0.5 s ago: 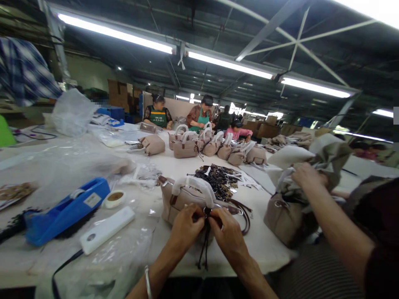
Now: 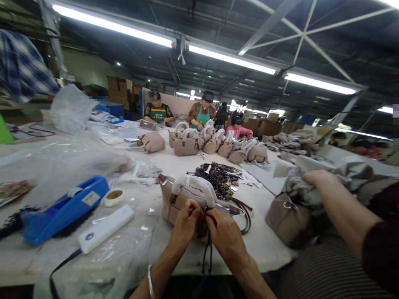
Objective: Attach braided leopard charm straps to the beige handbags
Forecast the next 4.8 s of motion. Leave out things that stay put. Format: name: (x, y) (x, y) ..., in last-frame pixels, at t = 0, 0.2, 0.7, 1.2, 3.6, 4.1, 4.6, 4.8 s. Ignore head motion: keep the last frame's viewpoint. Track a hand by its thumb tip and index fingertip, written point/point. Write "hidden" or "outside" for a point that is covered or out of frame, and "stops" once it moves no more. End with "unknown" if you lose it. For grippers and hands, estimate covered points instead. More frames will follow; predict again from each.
braided leopard charm strap: (208, 233) (204, 232) (205, 233) (206, 231) hidden (215, 224) (206, 232) (206, 231)
left hand: (200, 208)/(198, 211) (197, 208)/(198, 211) (202, 214)/(204, 206) (204, 215)/(202, 209) unknown

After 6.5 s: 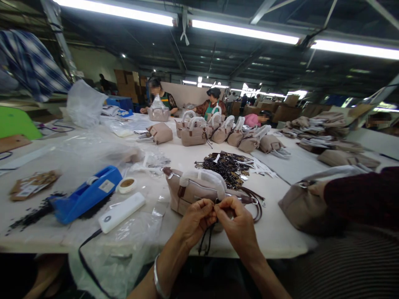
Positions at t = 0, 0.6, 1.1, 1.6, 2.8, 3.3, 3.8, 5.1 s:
small beige handbag: (196, 194) (196, 194) (197, 197) (202, 201) (178, 142) stops
braided leopard charm strap: (211, 226) (211, 223) (215, 219) (172, 142) stops
clear plastic wrapper: hidden hidden hidden hidden (175, 182) (176, 185) (181, 194) hidden
left hand: (215, 204)/(213, 208) (215, 204)/(213, 208) (218, 205)/(218, 210) (187, 201)/(190, 205) unknown
right hand: (219, 207)/(220, 211) (217, 206)/(222, 210) (220, 205)/(230, 210) (234, 211)/(231, 188) (183, 137)/(184, 139) (182, 179)/(183, 176) (196, 188)/(190, 182) (234, 150)/(236, 150)

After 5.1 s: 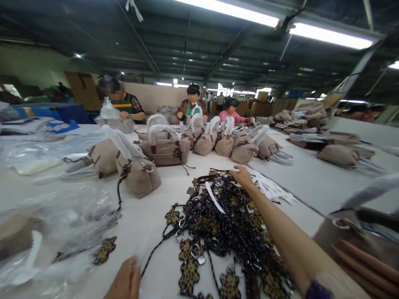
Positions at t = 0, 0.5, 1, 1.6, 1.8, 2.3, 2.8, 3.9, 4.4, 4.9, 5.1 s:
pile of braided leopard charm straps: (221, 224) (210, 229) (197, 264) (224, 253) (229, 253) (234, 255) (234, 255) (242, 243) (241, 265) (230, 279) (227, 283)
clear plastic wrapper: hidden (142, 267) (154, 247) (152, 251) (151, 250) (152, 254) (152, 261) (148, 259) (148, 248) stops
brown leather wrist loop with clasp: (206, 179) (187, 195) (189, 207) (191, 230) (191, 230) (189, 209) (106, 215) stops
right hand: (231, 171)/(232, 169) (195, 186)/(199, 182) (181, 226)/(183, 215) (228, 228)/(227, 227) (229, 223)/(228, 221) (187, 222)/(188, 222) (162, 256)/(161, 237) (260, 221)/(259, 217) (200, 272)/(203, 249) outside outside

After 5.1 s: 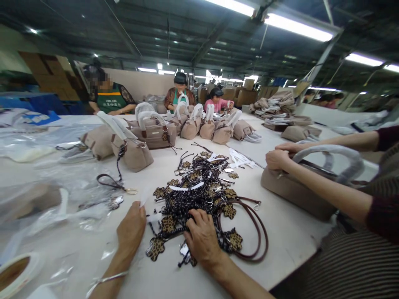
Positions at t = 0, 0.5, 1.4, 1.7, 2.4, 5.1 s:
pile of braided leopard charm straps: (195, 196) (194, 189) (201, 188) (199, 187) (200, 179) (203, 179)
right hand: (184, 232)/(187, 227) (211, 186)/(205, 183) (226, 236)/(224, 214) (207, 200)/(209, 189) (193, 196)/(187, 195) unknown

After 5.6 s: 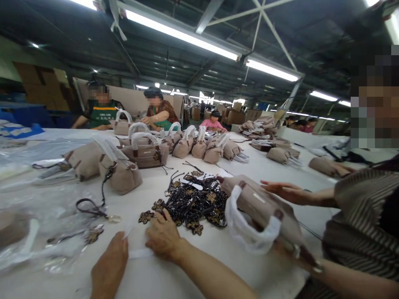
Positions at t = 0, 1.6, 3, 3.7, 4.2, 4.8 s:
beige handbag with wrapped handles: (262, 214) (255, 214) (193, 263) (189, 278) (187, 294) (187, 294)
pile of braided leopard charm straps: (192, 202) (191, 232) stops
clear plastic wrapper: (132, 233) (107, 276) (111, 276) outside outside (127, 260)
left hand: (123, 238)/(123, 236) (96, 283)/(102, 286) (93, 298)/(100, 281) outside outside (119, 276)/(117, 266)
right hand: (145, 242)/(148, 230) (257, 199)/(257, 207) (178, 252)/(179, 229) outside outside outside

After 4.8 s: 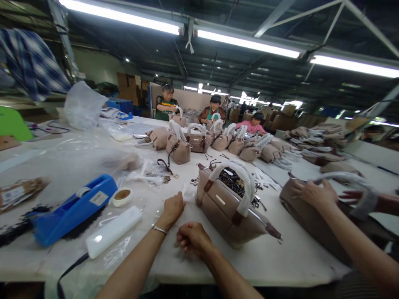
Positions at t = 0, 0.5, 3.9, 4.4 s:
clear plastic wrapper: (186, 195) (180, 181) (177, 188) (177, 188)
braided leopard charm strap: hidden hidden (303, 169) outside
left hand: (183, 200)/(181, 196) (181, 186)/(176, 186) unknown
right hand: (181, 230)/(179, 231) (201, 264)/(203, 268) (309, 152)/(305, 158) outside/(321, 278)

